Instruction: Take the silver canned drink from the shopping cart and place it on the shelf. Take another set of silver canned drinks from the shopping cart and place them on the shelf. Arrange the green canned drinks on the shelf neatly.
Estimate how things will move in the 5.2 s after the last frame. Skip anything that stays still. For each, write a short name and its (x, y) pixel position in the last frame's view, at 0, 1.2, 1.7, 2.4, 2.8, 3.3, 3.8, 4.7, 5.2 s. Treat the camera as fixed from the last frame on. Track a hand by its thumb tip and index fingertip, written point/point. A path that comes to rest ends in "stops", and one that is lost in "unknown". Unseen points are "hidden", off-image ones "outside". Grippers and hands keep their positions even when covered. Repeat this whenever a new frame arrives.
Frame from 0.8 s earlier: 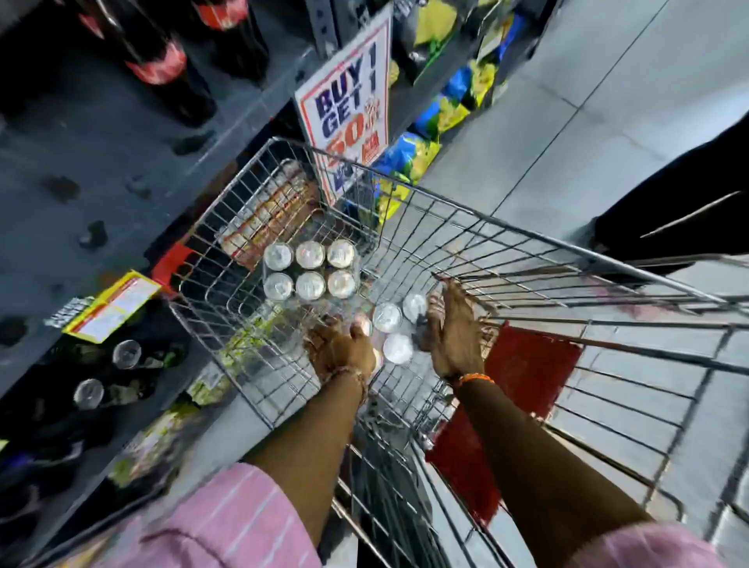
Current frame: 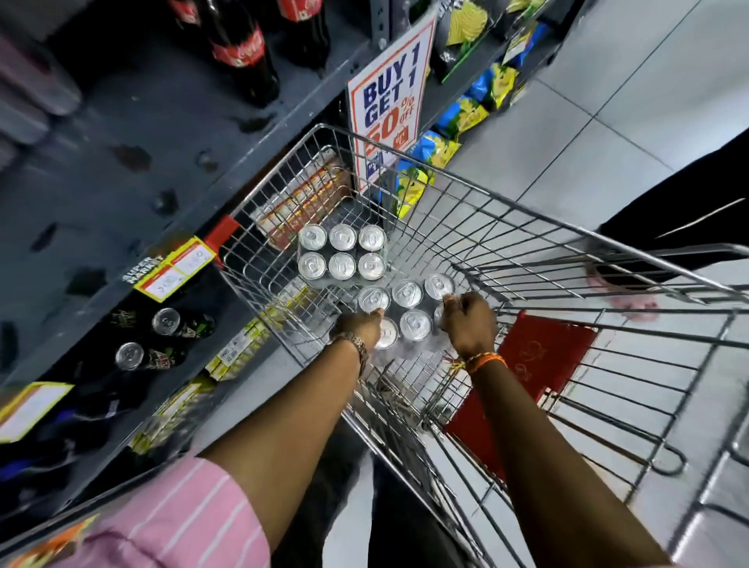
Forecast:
six-pack of silver Diet Coke cans: (408, 313) (22, 181) (37, 172) stops
six-pack of green cans with silver tops: (342, 255) (342, 255) (342, 255) (345, 256) (359, 251) (132, 362) outside outside outside
left hand: (382, 308)/(367, 326) outside outside (312, 243)/(324, 249) (317, 245)/(310, 250) outside outside outside outside
right hand: (447, 293)/(449, 309) (2, 89)/(75, 113) (234, 96)/(254, 120) (372, 244)/(376, 265) (393, 237)/(390, 253) (196, 268)/(228, 295) outside outside outside

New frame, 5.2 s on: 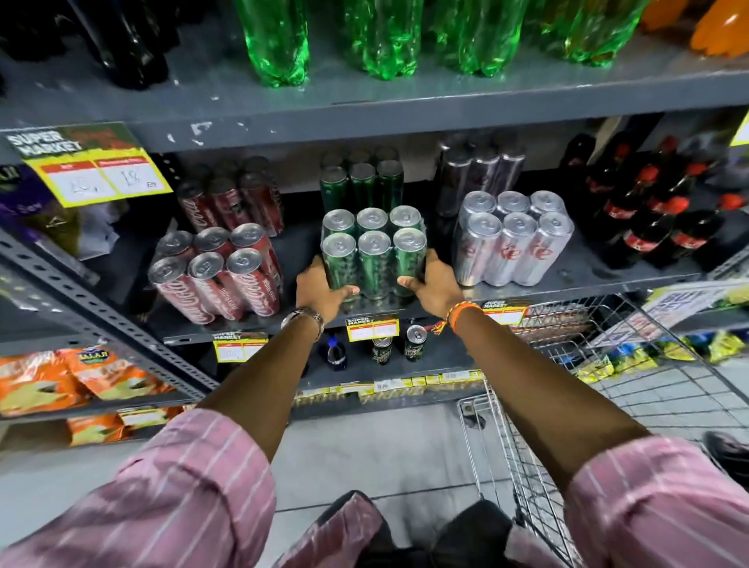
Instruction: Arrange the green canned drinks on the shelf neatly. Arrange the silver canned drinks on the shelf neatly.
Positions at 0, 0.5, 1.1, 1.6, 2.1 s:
left hand: (361, 287)/(331, 262) (362, 290)/(330, 264) (358, 289)/(320, 262) (494, 267)/(468, 244) (488, 265)/(468, 254)
right hand: (401, 278)/(418, 259) (406, 278)/(417, 262) (460, 273)/(466, 251) (529, 272)/(549, 250) (543, 257)/(546, 246)

